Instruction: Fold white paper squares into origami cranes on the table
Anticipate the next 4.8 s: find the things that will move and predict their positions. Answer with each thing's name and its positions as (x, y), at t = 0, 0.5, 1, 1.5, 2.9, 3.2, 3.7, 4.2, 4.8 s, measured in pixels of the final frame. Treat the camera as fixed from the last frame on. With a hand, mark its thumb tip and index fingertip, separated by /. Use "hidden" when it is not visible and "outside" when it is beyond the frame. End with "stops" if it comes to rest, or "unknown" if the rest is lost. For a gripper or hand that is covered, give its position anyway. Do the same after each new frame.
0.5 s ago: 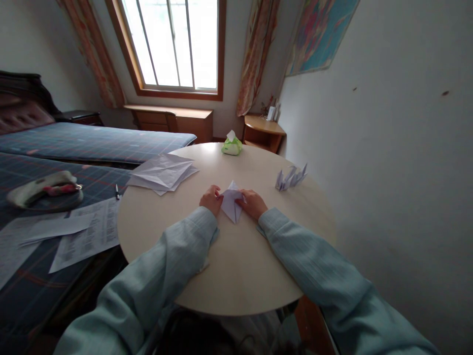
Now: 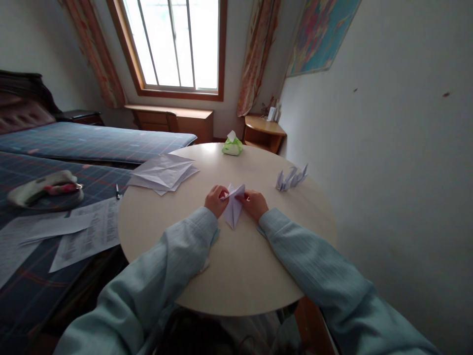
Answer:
left hand: (227, 196)/(227, 195) (236, 200)/(228, 185) (230, 204)/(234, 192) (230, 198)/(229, 196) (234, 207)/(230, 194) (228, 201)/(226, 195) stops

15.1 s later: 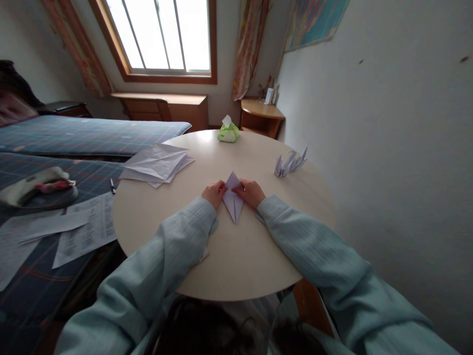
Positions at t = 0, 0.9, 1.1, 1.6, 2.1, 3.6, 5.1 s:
partly folded white origami paper: (234, 197) (232, 194) (234, 193) (238, 187) (236, 185) (233, 186) (230, 181)
left hand: (226, 189)/(227, 188) (229, 195)/(228, 183) (233, 199)/(229, 180) (235, 200)/(244, 192) (232, 200)/(241, 199) (235, 198)/(229, 184) (224, 192)/(229, 188)
right hand: (232, 189)/(234, 187) (236, 187)/(235, 187) (238, 185)/(238, 186) (244, 182)/(244, 182) (241, 183)/(242, 184) (241, 178)/(241, 175) (229, 192)/(228, 192)

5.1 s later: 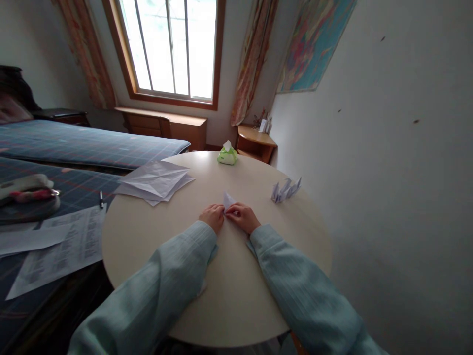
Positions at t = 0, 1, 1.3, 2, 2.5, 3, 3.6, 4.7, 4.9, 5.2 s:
partly folded white origami paper: (228, 203) (231, 209) (232, 211) (227, 219) (227, 218) (226, 219) (226, 219) (224, 215) stops
left hand: (222, 214)/(227, 210) (230, 218)/(232, 218) (230, 220)/(233, 216) (227, 220)/(226, 213) (227, 219)/(225, 208) (226, 218)/(223, 216) (227, 218)/(224, 212) (221, 218)/(233, 218) (225, 222)/(233, 217) (226, 220)/(232, 217)
right hand: (228, 215)/(226, 214) (239, 207)/(238, 204) (238, 209)/(236, 206) (231, 213)/(230, 211) (230, 215)/(228, 210) (228, 215)/(229, 217) (229, 217)/(228, 214) (229, 219)/(230, 220) (228, 215)/(229, 219) (232, 211)/(232, 214)

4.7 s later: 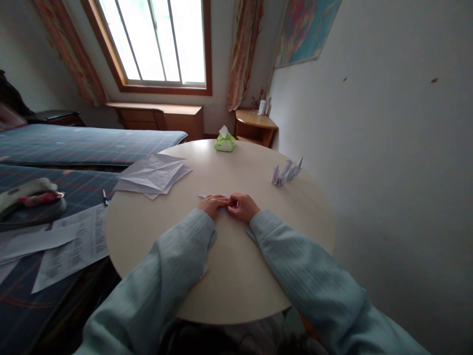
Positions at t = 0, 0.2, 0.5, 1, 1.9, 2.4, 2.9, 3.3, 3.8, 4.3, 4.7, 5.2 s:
partly folded white origami paper: (224, 203) (225, 203) (227, 204) (227, 201) (221, 195) (223, 199) (225, 201) (224, 201) (229, 207) stops
left hand: (222, 206)/(234, 206) (226, 210)/(234, 204) (227, 208)/(233, 205) (224, 209)/(232, 208) (221, 190)/(219, 189) (227, 194)/(221, 193) (228, 196)/(223, 198) (229, 197)/(227, 195) (233, 205)/(233, 198) (233, 206)/(232, 198) (235, 208)/(235, 203) (232, 204)/(231, 200)
right hand: (230, 206)/(230, 207) (229, 203)/(230, 207) (232, 198)/(232, 202) (234, 196)/(234, 200) (228, 197)/(230, 196) (225, 198)/(226, 201) (225, 197)/(227, 201) (232, 191)/(236, 183) (237, 187)/(238, 188) (239, 195)/(243, 192) (231, 200)/(228, 198) (233, 198)/(230, 200)

